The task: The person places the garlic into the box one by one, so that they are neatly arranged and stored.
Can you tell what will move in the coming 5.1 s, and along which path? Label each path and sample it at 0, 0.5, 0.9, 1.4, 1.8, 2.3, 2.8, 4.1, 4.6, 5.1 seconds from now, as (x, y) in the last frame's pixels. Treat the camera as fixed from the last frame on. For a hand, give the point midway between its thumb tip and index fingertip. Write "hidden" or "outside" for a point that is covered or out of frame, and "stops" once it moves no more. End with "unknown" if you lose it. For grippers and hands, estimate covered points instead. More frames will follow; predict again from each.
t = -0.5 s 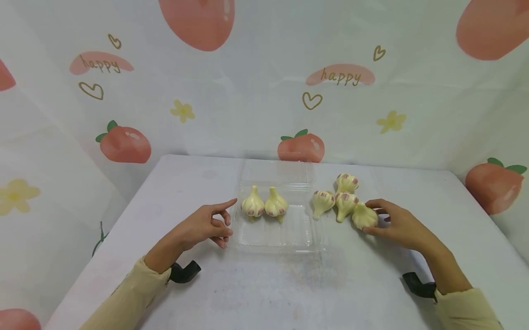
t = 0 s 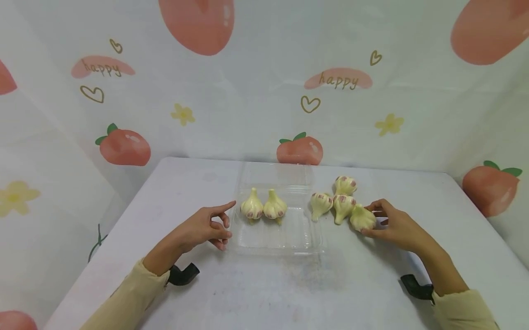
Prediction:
garlic bulb: (362, 218) (365, 216) (369, 212) (372, 209) (372, 207) (373, 205) (373, 204) (384, 193) (378, 192) (361, 193)
right hand: (364, 222) (366, 219) (370, 216) (372, 213) (371, 211) (371, 209) (373, 208) (388, 198) (382, 198) (362, 198)

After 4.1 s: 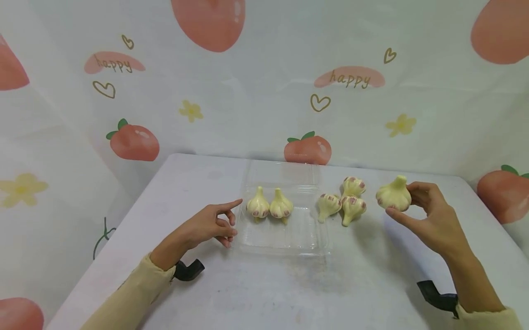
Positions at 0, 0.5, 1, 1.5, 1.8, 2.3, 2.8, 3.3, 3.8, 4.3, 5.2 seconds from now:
garlic bulb: (394, 195) (388, 195) (370, 195) (355, 195) (348, 196) (340, 198) (336, 199) (330, 199) (322, 201) (314, 201) (308, 199)
right hand: (398, 201) (392, 201) (370, 200) (355, 200) (349, 200) (341, 203) (337, 203) (331, 202) (324, 204) (318, 206) (309, 203)

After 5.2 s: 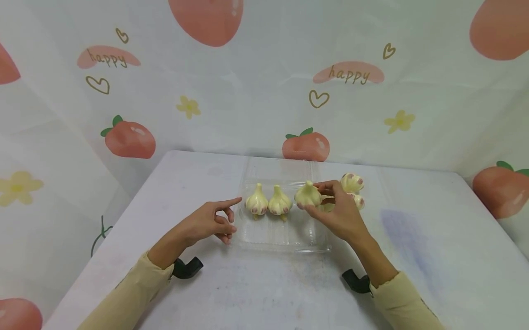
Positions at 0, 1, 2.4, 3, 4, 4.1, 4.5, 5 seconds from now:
garlic bulb: (308, 196) (306, 199) (302, 204) (302, 202) (301, 206) stops
right hand: (309, 200) (306, 201) (302, 207) stops

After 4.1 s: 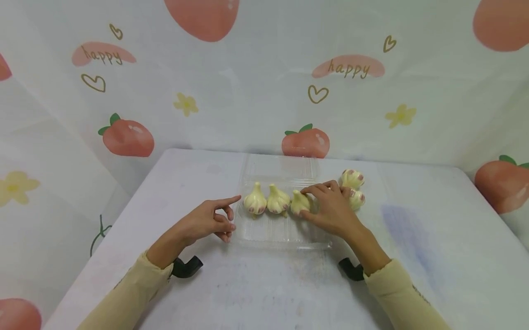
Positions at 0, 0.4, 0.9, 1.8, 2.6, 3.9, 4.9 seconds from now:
garlic bulb: hidden hidden hidden (328, 198) (328, 203) (339, 202) (338, 212)
right hand: (299, 205) (299, 204) (301, 201) (346, 195) (331, 201) (338, 202) (339, 214)

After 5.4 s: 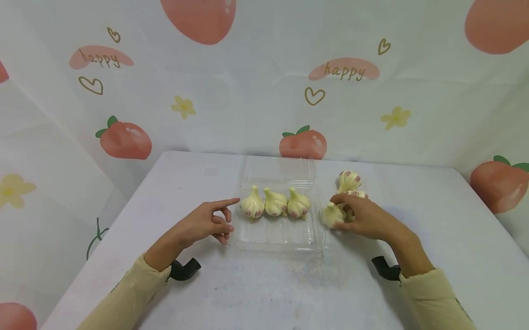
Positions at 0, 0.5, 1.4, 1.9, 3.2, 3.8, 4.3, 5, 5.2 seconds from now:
garlic bulb: (332, 215) (332, 212) (334, 212) (334, 215) (339, 203) (345, 194) (348, 185) (345, 186) (344, 187)
right hand: (331, 217) (331, 214) (333, 216) (339, 219) (343, 207) (351, 203) (356, 191) (352, 192) (350, 192)

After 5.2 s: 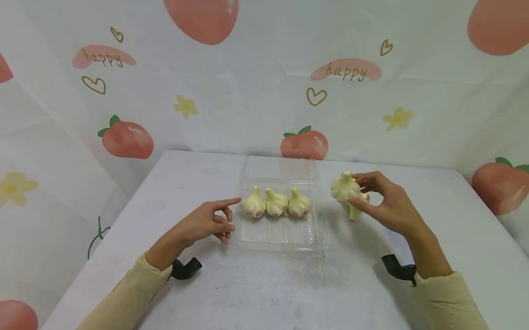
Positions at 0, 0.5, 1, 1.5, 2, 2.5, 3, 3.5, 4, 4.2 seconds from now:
garlic bulb: (345, 188) (335, 190) (323, 191) (310, 193) (300, 196) (287, 200) (274, 203) (262, 210) (255, 219) (253, 223)
right hand: (351, 193) (341, 197) (329, 198) (313, 196) (304, 200) (291, 204) (277, 206) (265, 213) (257, 222) (254, 226)

